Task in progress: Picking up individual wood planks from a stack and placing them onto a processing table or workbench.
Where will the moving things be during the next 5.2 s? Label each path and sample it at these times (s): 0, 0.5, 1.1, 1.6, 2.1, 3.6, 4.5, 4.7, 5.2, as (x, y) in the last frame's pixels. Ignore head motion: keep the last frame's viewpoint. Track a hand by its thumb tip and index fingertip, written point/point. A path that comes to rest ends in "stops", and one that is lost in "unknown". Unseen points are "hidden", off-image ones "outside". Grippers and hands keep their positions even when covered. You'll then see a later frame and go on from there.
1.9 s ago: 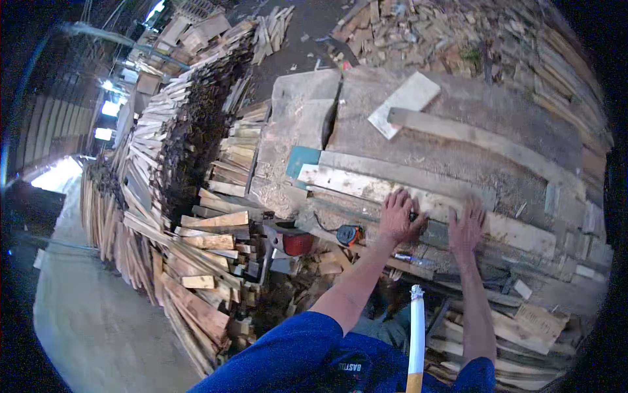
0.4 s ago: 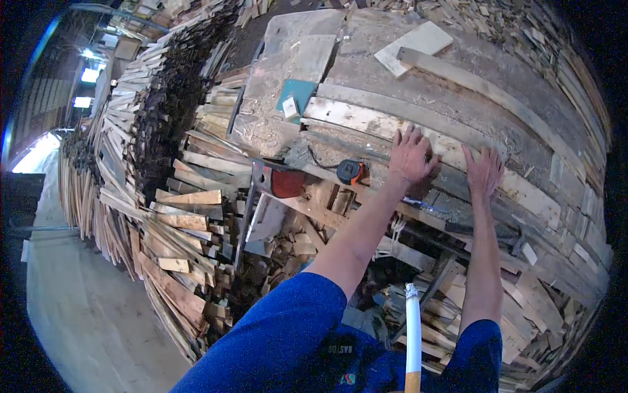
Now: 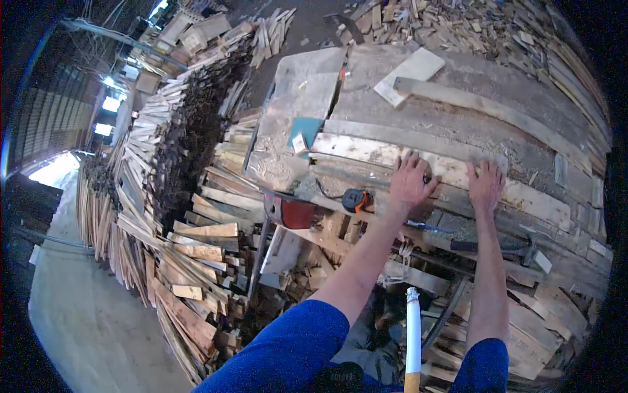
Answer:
pale wooden plank: (446, 170) (447, 186) (446, 197) (450, 215) (450, 210) (427, 205) (385, 250) (381, 244) (250, 36)
left hand: (440, 178)/(425, 168) (440, 179)/(426, 171) (324, 146)/(311, 151) (308, 164)/(308, 159) outside (395, 237)/(395, 250) (360, 260)/(368, 271) (364, 276)/(366, 288) (152, 96)/(164, 94)
right hand: (470, 164)/(483, 164) (474, 167)/(485, 166) (477, 172)/(486, 174) (477, 182)/(486, 181) (475, 181)/(486, 179) (452, 188)/(463, 198) (435, 329)/(457, 320) (415, 314)/(439, 306) (227, 99)/(246, 96)

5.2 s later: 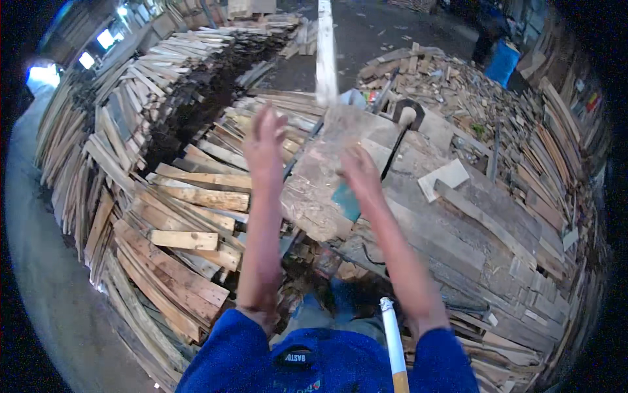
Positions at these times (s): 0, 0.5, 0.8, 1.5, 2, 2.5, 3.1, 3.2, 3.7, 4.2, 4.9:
pale wooden plank: (326, 44) (302, 50) stops
reddish wooden plank: (167, 265) (167, 265) (167, 265) (163, 272) (166, 273) (214, 250) (421, 254) (437, 250) (469, 249) (471, 252) (472, 255)
left hand: (276, 121)/(277, 114) (202, 294)/(196, 295) (193, 293)/(188, 296) (224, 292)/(204, 291) (252, 307)/(222, 299) (254, 260)/(244, 246) (379, 241)/(366, 230) (404, 237)/(390, 227) (448, 247)/(435, 238) (451, 251)/(439, 240) (452, 252)/(438, 244)
right hand: (346, 162)/(351, 157) (328, 279)/(327, 284) (349, 298)/(348, 298) (335, 299)/(337, 300) (291, 284)/(295, 288) (295, 263)/(308, 268) (446, 259)/(449, 256) (462, 255)/(464, 253) (483, 263)/(492, 263) (484, 268)/(495, 266) (483, 268)/(493, 268)

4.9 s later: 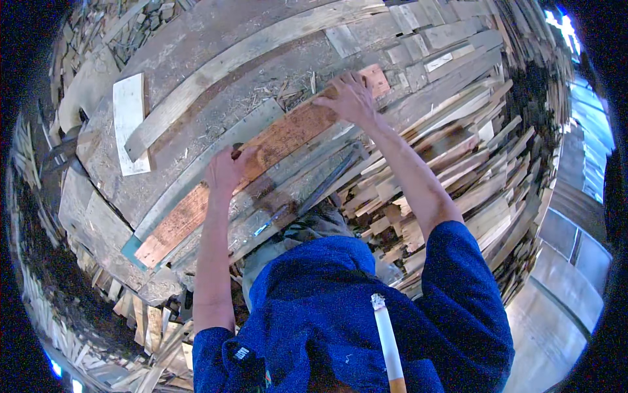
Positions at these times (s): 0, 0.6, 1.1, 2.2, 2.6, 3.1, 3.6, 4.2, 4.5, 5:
reddish wooden plank: (267, 147) (267, 147) (257, 143) (251, 153) (238, 170) (243, 160) (235, 150) (228, 138) (230, 151) (235, 167)
left hand: (253, 149)/(233, 157) (253, 149)/(235, 153) (245, 150)/(227, 156) (235, 168)/(210, 159) (246, 173)/(218, 163) (240, 171)/(212, 161) (234, 170)/(208, 161) (236, 169)/(205, 159) (234, 167)/(205, 158) (161, 230)/(152, 235)
right hand: (317, 103)/(333, 81) (316, 103)/(333, 83) (312, 93)/(327, 84) (325, 85)/(337, 77) (292, 118)/(298, 96) (266, 137)/(277, 120) (261, 139)/(275, 118) (260, 131)/(276, 111) (262, 133)/(278, 110) (273, 133)/(286, 113)

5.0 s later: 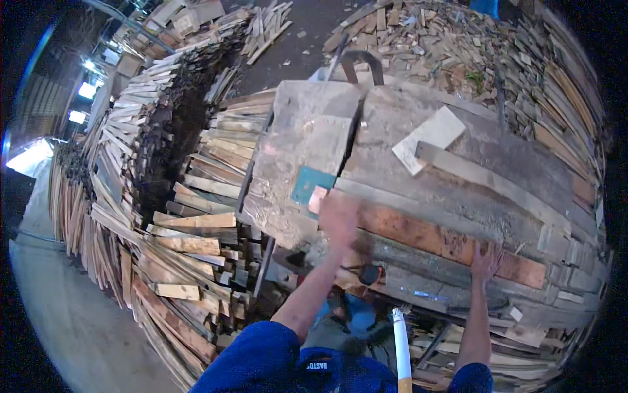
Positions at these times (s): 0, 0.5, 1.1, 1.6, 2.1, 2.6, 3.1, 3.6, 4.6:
reddish wooden plank: (439, 239) (443, 249) (459, 250) (386, 254) (411, 247) (304, 77) (284, 53) stops
dark-stained reddish plank: (172, 322) (172, 322) (172, 322) (172, 322) (172, 322) (172, 322) (163, 323) (171, 311) (445, 261)
left hand: (361, 206)/(344, 199) (327, 206)/(315, 207) (478, 173)/(466, 164) (419, 288)/(420, 287) (421, 276)/(418, 271) (213, 250)/(214, 251) (209, 340)/(192, 344) (211, 330)/(219, 327) (410, 253)/(387, 239)
right hand: (478, 245)/(493, 241) (482, 248)/(494, 244) (488, 250)/(497, 238) (481, 296)/(485, 284) (469, 308)/(461, 306) (200, 195)/(202, 185) (288, 279)/(296, 265) (252, 286)/(261, 274) (492, 262)/(500, 248)

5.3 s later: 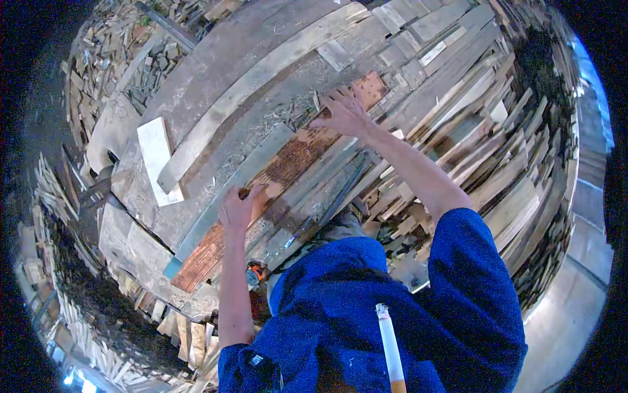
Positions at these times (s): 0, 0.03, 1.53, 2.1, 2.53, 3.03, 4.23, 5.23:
dark-stained reddish plank: (279, 175) (279, 175) (292, 160) (272, 178) (253, 201) (259, 210) (294, 163) (294, 180)
dark-handled hammer: (345, 192) (345, 192) (345, 192) (345, 192) (345, 192) (345, 192) (362, 189) (458, 60)
left hand: (259, 189)/(240, 193) (260, 189)/(241, 193) (259, 186)/(245, 191) (267, 198)/(243, 191) (270, 190)/(243, 184) (273, 188)/(246, 181) (265, 195)/(239, 189) (276, 207)/(251, 199)
right hand: (314, 125)/(324, 100) (314, 125)/(325, 100) (313, 119)/(322, 109) (290, 157)/(294, 136) (287, 152)/(297, 132) (291, 148)/(303, 129) (350, 198)/(363, 195) (453, 80)/(459, 84)

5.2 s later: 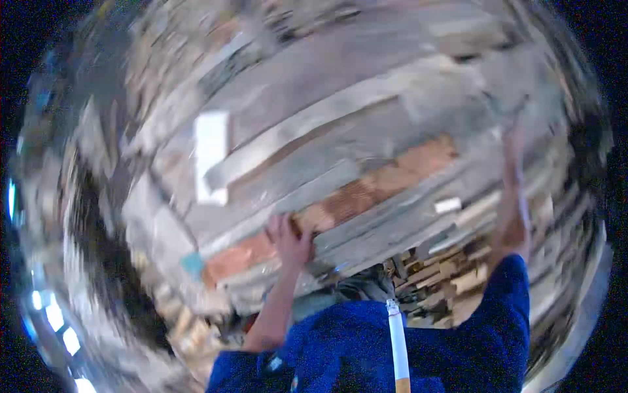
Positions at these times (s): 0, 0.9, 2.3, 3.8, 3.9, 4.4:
dark-stained reddish plank: (334, 208) (299, 217) (308, 207) (142, 279) (91, 319) hidden
dark-handled hammer: (512, 120) hidden (485, 110) (485, 110) (485, 110) hidden
left hand: (310, 229)/(288, 215) (223, 282)/(214, 285) unknown
right hand: (504, 139)/(508, 144) (347, 176)/(356, 158) (329, 185)/(342, 166) (258, 327)/(254, 310) (186, 346)/(183, 332) (226, 320)/(219, 306)

